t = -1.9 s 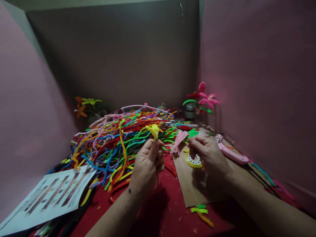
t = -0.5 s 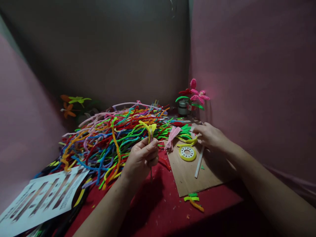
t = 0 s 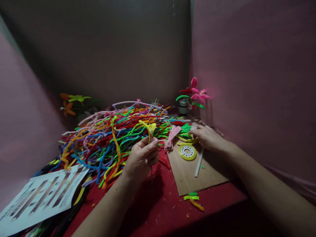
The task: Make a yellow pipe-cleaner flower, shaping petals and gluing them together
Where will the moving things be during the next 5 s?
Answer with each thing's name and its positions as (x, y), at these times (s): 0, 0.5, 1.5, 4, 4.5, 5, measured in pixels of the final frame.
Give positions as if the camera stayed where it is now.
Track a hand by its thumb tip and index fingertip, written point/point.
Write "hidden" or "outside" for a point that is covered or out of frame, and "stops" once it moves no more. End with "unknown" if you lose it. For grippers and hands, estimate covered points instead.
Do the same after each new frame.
yellow pipe-cleaner flower on a stem: (150, 130) (150, 131) (156, 135) (158, 137) (158, 137) (152, 134)
yellow pipe-cleaner petal: (189, 140) (190, 134) (173, 141) (167, 139) (167, 140) (162, 136)
left hand: (158, 142)/(155, 144) (159, 142)/(157, 143) (167, 151)/(166, 151) (169, 151)/(165, 153) (169, 151)/(165, 154) (164, 147)/(162, 150)
right hand: (197, 137)/(189, 136) (199, 133)/(191, 128) (208, 132)/(210, 137) unknown

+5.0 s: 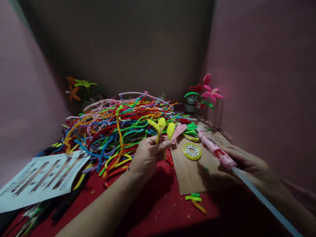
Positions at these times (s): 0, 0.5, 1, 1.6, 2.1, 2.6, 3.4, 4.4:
yellow pipe-cleaner flower on a stem: (159, 128) (159, 128) (160, 128) (164, 130) (172, 132) (177, 133) (177, 135) (177, 138)
yellow pipe-cleaner petal: (170, 131) (171, 131) (172, 132) (179, 134) (186, 136) (185, 138) (185, 138) (188, 140)
pink hot glue gun: hidden (214, 138) (214, 139) (224, 143) stops
left hand: (171, 142)/(168, 146) (171, 142)/(168, 144) (173, 142)/(170, 146) (175, 147)/(170, 150) (170, 137)/(175, 142) (174, 141)/(176, 148) (175, 142)/(178, 151) (179, 145)/(177, 156)

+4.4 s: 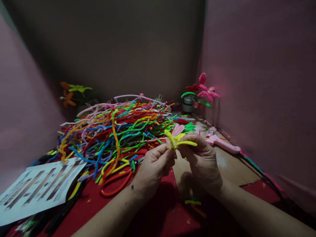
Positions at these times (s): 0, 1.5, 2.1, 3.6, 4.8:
yellow pipe-cleaner flower on a stem: (173, 141) (162, 130) (154, 126) (169, 138) (165, 135)
yellow pipe-cleaner petal: (185, 143) (176, 132) (166, 126) hidden hidden
yellow pipe-cleaner petal: (192, 139) (192, 139) hidden (180, 142) (178, 138)
pink hot glue gun: (219, 142) (219, 142) (219, 142) (213, 141) (245, 163)
left hand: (175, 149)/(174, 160) (161, 142)/(162, 147) (156, 135)/(156, 141) (170, 147)/(172, 156) (165, 143)/(166, 153)
right hand: (179, 145)/(183, 144) (174, 150)/(184, 155) unknown

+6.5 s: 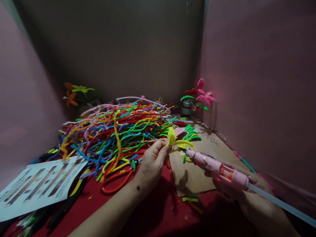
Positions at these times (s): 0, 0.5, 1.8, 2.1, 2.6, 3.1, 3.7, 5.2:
yellow pipe-cleaner flower on a stem: (171, 138) (172, 139) (172, 139) (171, 139) (171, 139) (171, 138) (151, 127) (170, 139)
yellow pipe-cleaner petal: (184, 145) (184, 148) (183, 148) (183, 148) (183, 148) (183, 147) (165, 130) (184, 142)
pink hot glue gun: (218, 170) (219, 173) (217, 173) (217, 173) (216, 174) (218, 174) (217, 159) (225, 151)
left hand: (171, 146)/(169, 155) (172, 149)/(171, 156) (171, 149)/(171, 155) (171, 149)/(171, 156) (171, 149)/(171, 155) (171, 148)/(171, 153) (158, 137)/(155, 142) (172, 146)/(175, 154)
right hand: (219, 184)/(211, 163) (221, 186)/(209, 166) (217, 191)/(214, 168) (216, 188)/(216, 169) (218, 187)/(215, 169) (218, 188)/(213, 167) (224, 169)/(220, 155) (177, 147)/(176, 149)

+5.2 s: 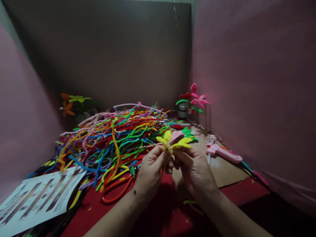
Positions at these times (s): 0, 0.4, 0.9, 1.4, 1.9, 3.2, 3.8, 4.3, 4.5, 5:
yellow pipe-cleaner flower on a stem: (167, 143) (170, 144) (171, 147) (174, 147) (174, 147) (174, 150) (174, 154) (177, 154) (177, 152) (180, 152)
yellow pipe-cleaner petal: (181, 145) (181, 144) (185, 152) (187, 156) (188, 156) (188, 164) (187, 165) (191, 165) (190, 159) (183, 169)
left hand: (170, 150)/(173, 158) (172, 152)/(175, 161) (172, 156)/(173, 161) (172, 156)/(174, 162) (171, 159)/(174, 158) (173, 161)/(172, 160) (175, 165)/(167, 164) (175, 167)/(166, 165) (176, 165)/(169, 164) (170, 158)/(165, 167)
right hand: (174, 151)/(173, 153) (174, 149)/(176, 156) (177, 150)/(178, 152) (177, 156)/(176, 155) (176, 157)/(174, 156) (178, 160)/(177, 163) (178, 164)/(172, 162) (178, 164)/(175, 170) (179, 159)/(178, 171) (181, 159)/(178, 167)

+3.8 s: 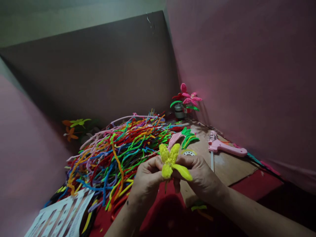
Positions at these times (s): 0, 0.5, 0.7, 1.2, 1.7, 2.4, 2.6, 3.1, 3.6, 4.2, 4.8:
yellow pipe-cleaner flower on a stem: (168, 163) (172, 162) (172, 159) (173, 160) (170, 179) (178, 200) (179, 202) (180, 184) (181, 188) (179, 150) (174, 146)
yellow pipe-cleaner petal: (183, 172) (187, 171) (187, 165) (178, 178) (178, 201) (189, 232) outside (194, 202) (202, 218) hidden hidden
left hand: (171, 174)/(164, 174) (172, 176)/(165, 174) (174, 173)/(167, 173) (162, 170)/(159, 180) (165, 166)/(165, 150) (183, 179)/(180, 185) (179, 182)/(176, 189) (170, 172)/(169, 183) (175, 169)/(171, 191) (171, 167)/(165, 167) (174, 161)/(176, 167)
right hand: (172, 174)/(167, 173) (172, 174)/(171, 180) (173, 168)/(175, 179) (175, 167)/(173, 177) (178, 176)/(172, 185) (187, 196)/(179, 207) (187, 197)/(176, 209) (183, 186)/(179, 201) (189, 194)/(181, 203) (179, 160)/(176, 170) (174, 157)/(175, 164)

